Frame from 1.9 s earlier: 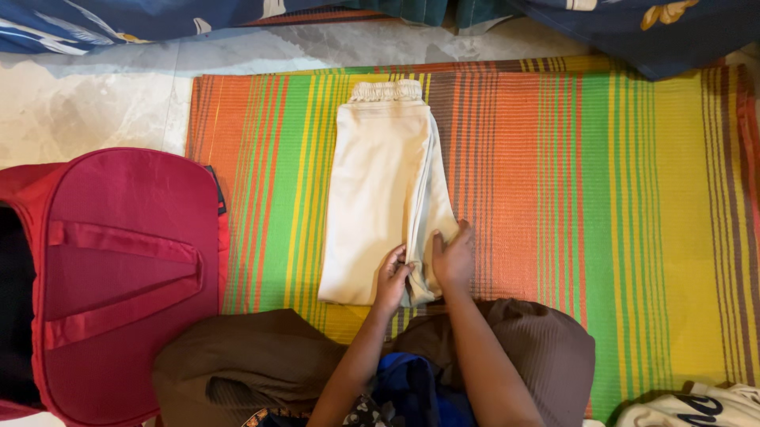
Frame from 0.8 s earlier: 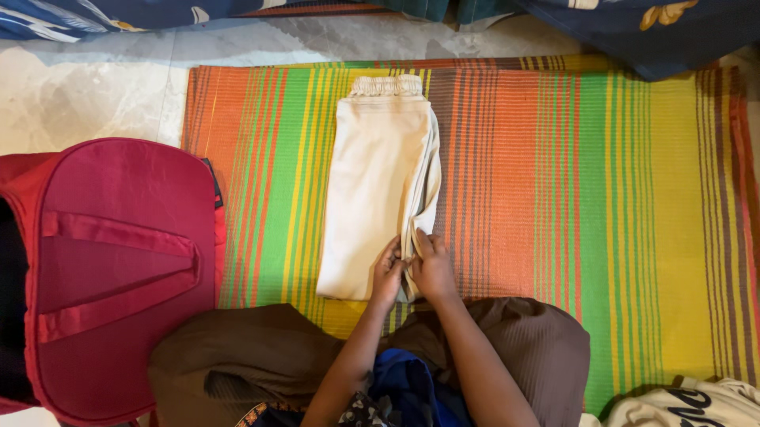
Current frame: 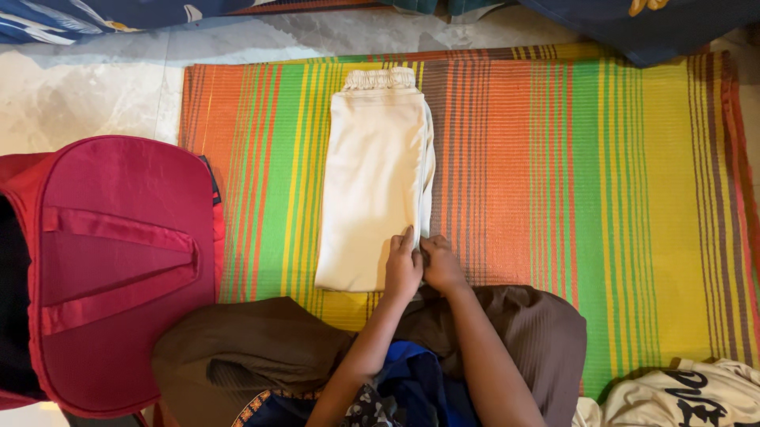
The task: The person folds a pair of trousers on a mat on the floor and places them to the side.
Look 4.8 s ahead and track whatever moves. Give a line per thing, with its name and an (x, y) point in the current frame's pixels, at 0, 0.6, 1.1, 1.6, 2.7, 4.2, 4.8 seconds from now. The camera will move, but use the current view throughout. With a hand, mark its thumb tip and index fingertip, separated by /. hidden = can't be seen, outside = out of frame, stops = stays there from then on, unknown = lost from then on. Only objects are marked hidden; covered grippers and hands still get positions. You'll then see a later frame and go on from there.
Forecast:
left hand: (415, 251)/(409, 226) (420, 256)/(413, 228) (412, 263)/(414, 243) (423, 282)/(418, 257) (416, 211)/(404, 194) (435, 220)/(418, 192) (435, 230)/(421, 201)
right hand: (422, 256)/(420, 238) (426, 280)/(430, 265) (444, 285)/(441, 270) (426, 289)/(429, 267) (423, 224)/(428, 199) (440, 198)/(440, 186) (437, 210)/(433, 192)

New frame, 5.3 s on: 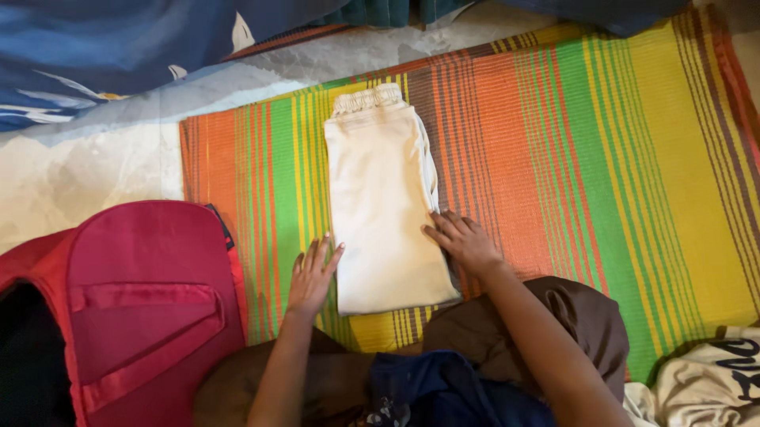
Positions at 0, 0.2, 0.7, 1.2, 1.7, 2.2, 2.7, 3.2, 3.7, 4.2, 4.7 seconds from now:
cream trousers with elastic waistband: (385, 202) (387, 205) (387, 209) (388, 204) (400, 237) (404, 262) (400, 246) stops
left hand: (315, 276)/(343, 247) (329, 263)/(351, 238) (336, 242)/(355, 222) (341, 247)/(362, 223) (352, 265)/(355, 251) (360, 282)/(369, 279) (348, 267)/(347, 273) (360, 278)/(348, 265) (357, 275)/(353, 279) (356, 276)/(343, 273) (353, 278)/(343, 272)
right hand: (461, 249)/(425, 226) (459, 244)/(430, 219) (445, 249)/(420, 212) (443, 235)/(420, 212) (453, 251)/(451, 244) (457, 272)/(462, 266) (448, 249)/(464, 260) (443, 249)/(446, 246) (442, 235)/(454, 217) (454, 211)/(442, 211) (447, 215)/(449, 228)

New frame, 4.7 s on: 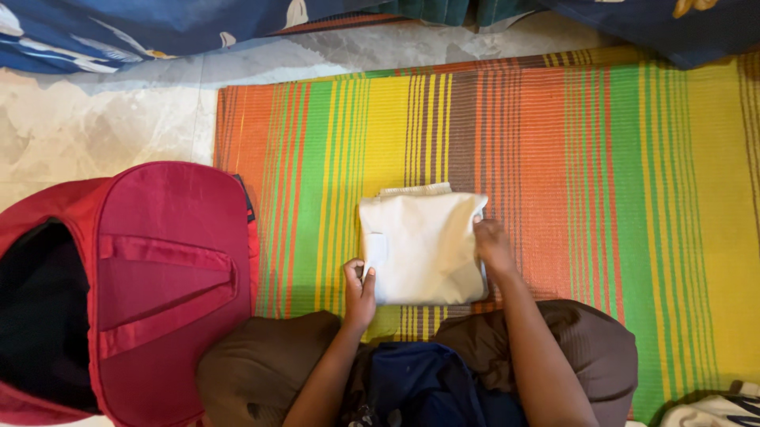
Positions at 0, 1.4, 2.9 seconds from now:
right hand: (476, 220)/(476, 233) (480, 257)/(474, 260) (467, 297)/(473, 273)

